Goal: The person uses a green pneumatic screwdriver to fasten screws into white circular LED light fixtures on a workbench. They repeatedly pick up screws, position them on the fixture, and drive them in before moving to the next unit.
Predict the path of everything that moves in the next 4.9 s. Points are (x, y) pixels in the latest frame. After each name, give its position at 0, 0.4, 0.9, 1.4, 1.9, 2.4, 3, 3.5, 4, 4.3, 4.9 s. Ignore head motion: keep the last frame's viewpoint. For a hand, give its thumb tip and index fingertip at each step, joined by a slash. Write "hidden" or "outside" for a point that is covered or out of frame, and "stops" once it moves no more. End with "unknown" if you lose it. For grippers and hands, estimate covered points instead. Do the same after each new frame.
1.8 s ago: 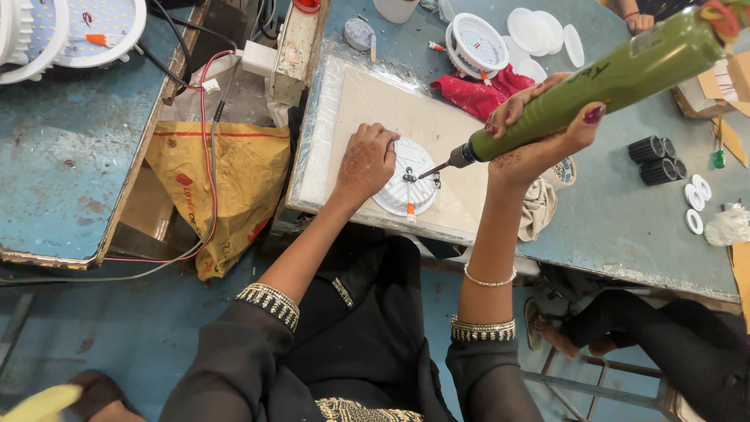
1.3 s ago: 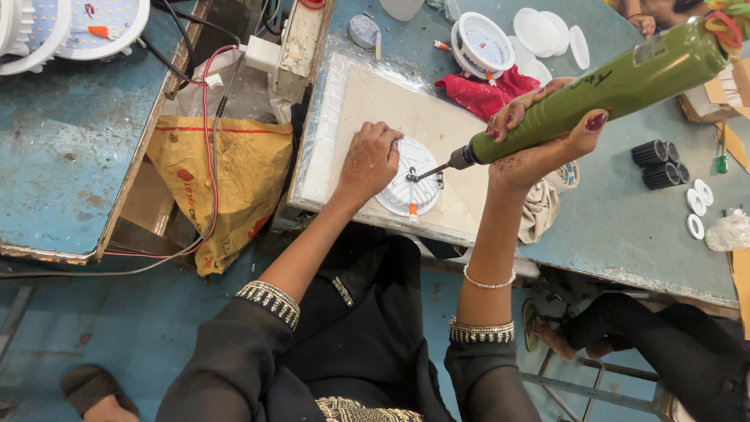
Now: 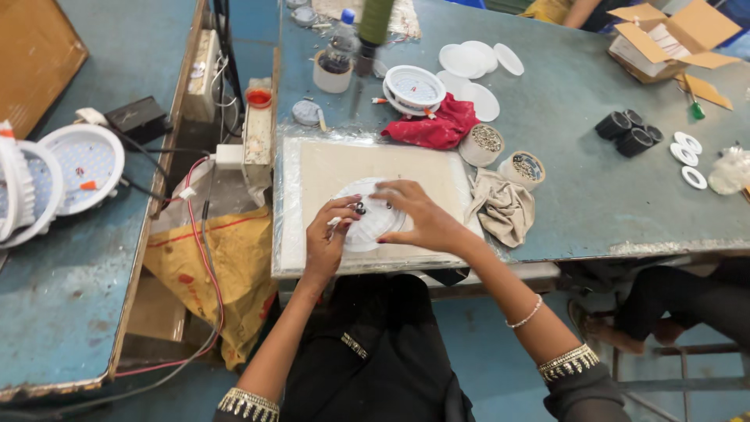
green pneumatic screwdriver: (374, 23) (374, 23) (374, 23) (374, 23) (374, 23) (374, 23) (374, 23) (454, 84) (451, 110) stops
white round LED fixture: (366, 215) (395, 198) (419, 78) (385, 109) (385, 109) (385, 109) hidden hidden hidden hidden hidden
white round LED fixture: hidden hidden outside outside outside outside (299, 244) (360, 223) stops
small black clip with screw: hidden hidden hidden hidden hidden hidden (317, 240) (368, 223) stops
left hand: (351, 219)/(358, 217) (322, 212)/(314, 188) (331, 211)/(321, 192) (300, 212)/(289, 200) outside outside (242, 239)/(264, 229) (341, 184)/(342, 183) (350, 198)/(354, 195) (352, 197)/(354, 190) (352, 194)/(354, 187)
right hand: (381, 240)/(375, 193) (397, 199)/(395, 179) (434, 75)/(433, 82) (397, 198)/(390, 194) (398, 203)/(391, 201) (398, 204)/(392, 202) (434, 123)/(444, 98) (507, 23)/(469, 56) (482, 115)/(418, 124) (473, 120)/(413, 127) (480, 119)/(414, 126)

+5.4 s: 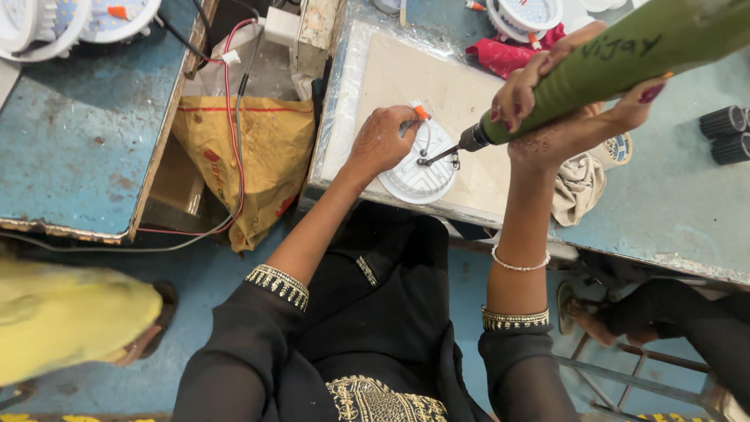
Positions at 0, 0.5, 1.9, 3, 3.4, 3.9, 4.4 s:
green pneumatic screwdriver: (600, 64) (598, 73) (587, 54) (603, 37) (615, 43) (620, 45) (617, 50)
left hand: (417, 125)/(419, 119) (416, 123)/(418, 120) (426, 175)/(428, 157) (436, 188)/(427, 142) (437, 188)/(423, 147) stops
right hand: (659, 106)/(556, 77) (668, 107)/(551, 76) (648, 101)/(551, 50) (663, 76)/(558, 60) (669, 91)/(566, 64) (669, 93)/(570, 61) (540, 55)/(569, 39)

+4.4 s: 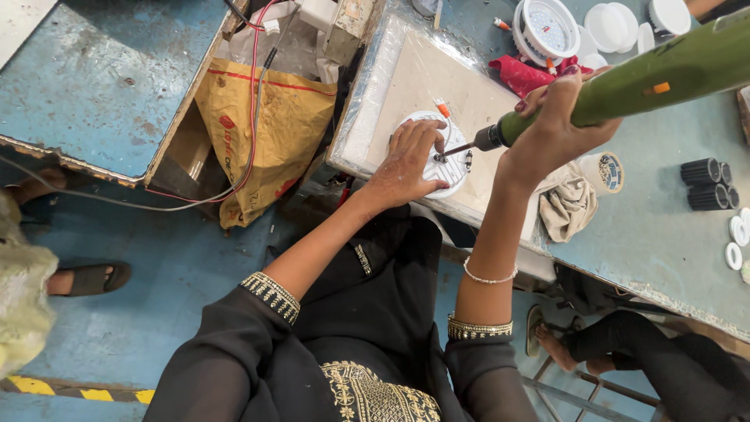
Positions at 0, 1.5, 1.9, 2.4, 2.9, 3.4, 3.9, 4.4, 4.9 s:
green pneumatic screwdriver: (633, 89) (645, 155) (744, 188) outside outside outside (744, 96) (745, 88) outside
white round LED fixture: (432, 155) (429, 169) (421, 174) (432, 171) stops
small black clip with screw: (439, 158) (438, 164) (452, 157) (470, 148) stops
left hand: (445, 187)/(439, 146) (438, 169)/(440, 169) (428, 167)/(438, 174) (471, 153)/(472, 149) (466, 151)/(472, 142) stops
right hand: (571, 76)/(599, 67) (579, 96)/(600, 89) (643, 128)/(656, 119) (654, 138)/(658, 137) (706, 116)/(644, 89) (663, 105)/(612, 83) (661, 106)/(612, 85) (654, 103)/(601, 83) (655, 91)/(604, 75)

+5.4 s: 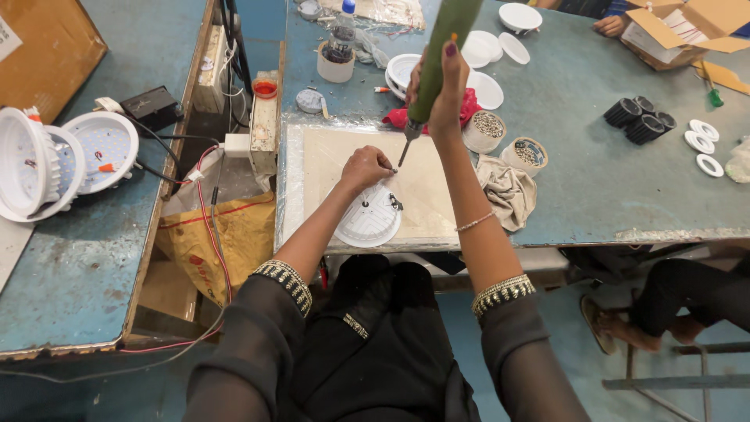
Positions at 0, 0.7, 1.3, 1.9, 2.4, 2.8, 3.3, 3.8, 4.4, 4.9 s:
green pneumatic screwdriver: (441, 53) outside outside outside outside outside outside outside outside (352, 12)
small black clip with screw: (391, 170) (432, 176) (450, 200) (459, 197) (460, 200) (461, 201) (462, 201) (463, 199) (439, 229) (397, 252)
left hand: (390, 174)/(388, 169) (435, 179)/(431, 175) (450, 199)/(451, 195) (454, 201)/(456, 194) (449, 202)/(458, 194) (453, 202)/(460, 196) (455, 203)/(461, 197) (459, 202)/(460, 197) (432, 237)/(432, 228) (394, 257)/(393, 247)
right hand: (455, 50)/(424, 61) (441, 173)/(443, 167) (498, 171)/(500, 167) (536, 146)/(535, 141) (523, 150)/(525, 145) (524, 153)/(522, 148) (521, 154)/(527, 152) (531, 142)/(534, 140) (451, 232)/(448, 227) (404, 250)/(404, 242)

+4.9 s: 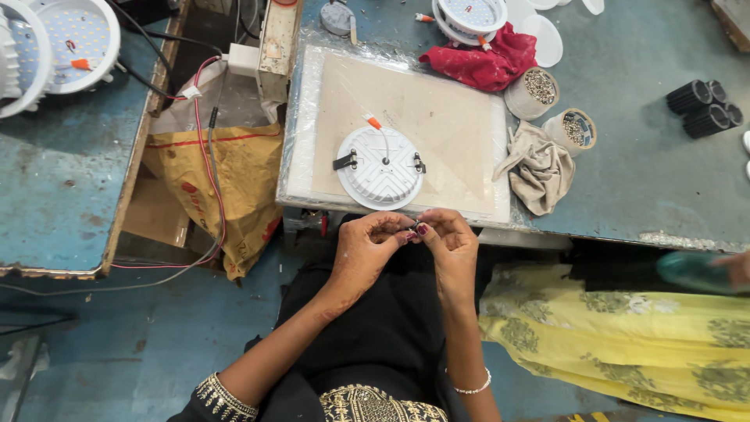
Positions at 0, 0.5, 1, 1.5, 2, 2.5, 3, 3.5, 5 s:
green pneumatic screwdriver: outside outside outside (519, 36) (521, 40) (512, 40) (534, 30) (514, 33) (546, 24)
small black clip with screw: (414, 229) (365, 132) (366, 133) (366, 130) (367, 129) (366, 126) (368, 128) stops
left hand: (409, 234)/(410, 222) (360, 143)/(360, 133) (364, 138)/(359, 129) stops
right hand: (422, 228)/(423, 219) (406, 55)/(439, 3) outside (448, 77)/(458, 70) (452, 73)/(466, 66) (442, 77)/(457, 68) (457, 67)/(469, 62) (445, 68)/(456, 62) (467, 62)/(474, 58)

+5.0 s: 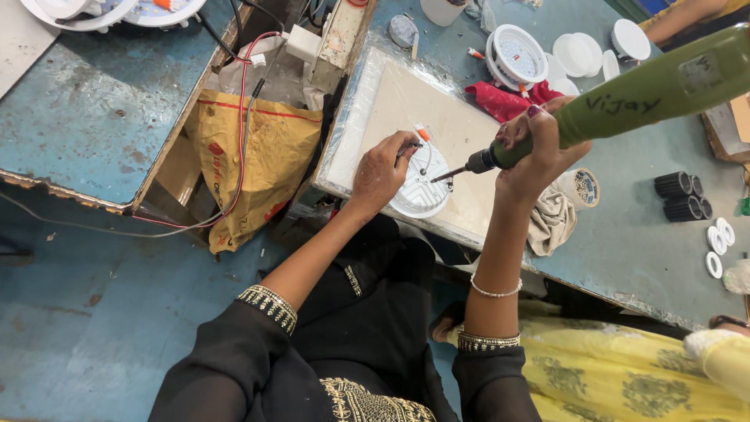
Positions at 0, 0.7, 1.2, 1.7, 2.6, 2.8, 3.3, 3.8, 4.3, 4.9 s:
green pneumatic screwdriver: (621, 103) (589, 105) (619, 103) (600, 112) (581, 64) (572, 32) stops
small black clip with screw: (416, 145) (416, 143) (417, 145) (417, 147) (415, 145) (411, 143) (408, 142) (420, 153) (419, 151) (428, 183)
left hand: (413, 149)/(410, 140) (413, 149)/(410, 138) (413, 151)/(412, 140) (413, 153)/(412, 142) (410, 152)/(409, 142) (406, 150)/(407, 140) (405, 148)/(404, 141) (417, 160)/(416, 149) (417, 158)/(415, 147) (421, 186)/(423, 178)
right hand: (538, 113)/(545, 112) (509, 115)/(525, 112) (534, 111)/(542, 110) (524, 116)/(536, 116) (571, 54)/(558, 56) (522, 102)/(507, 99) (430, 175)/(434, 168) (427, 168)/(441, 176) (410, 211)/(416, 204) (430, 207)/(431, 198)

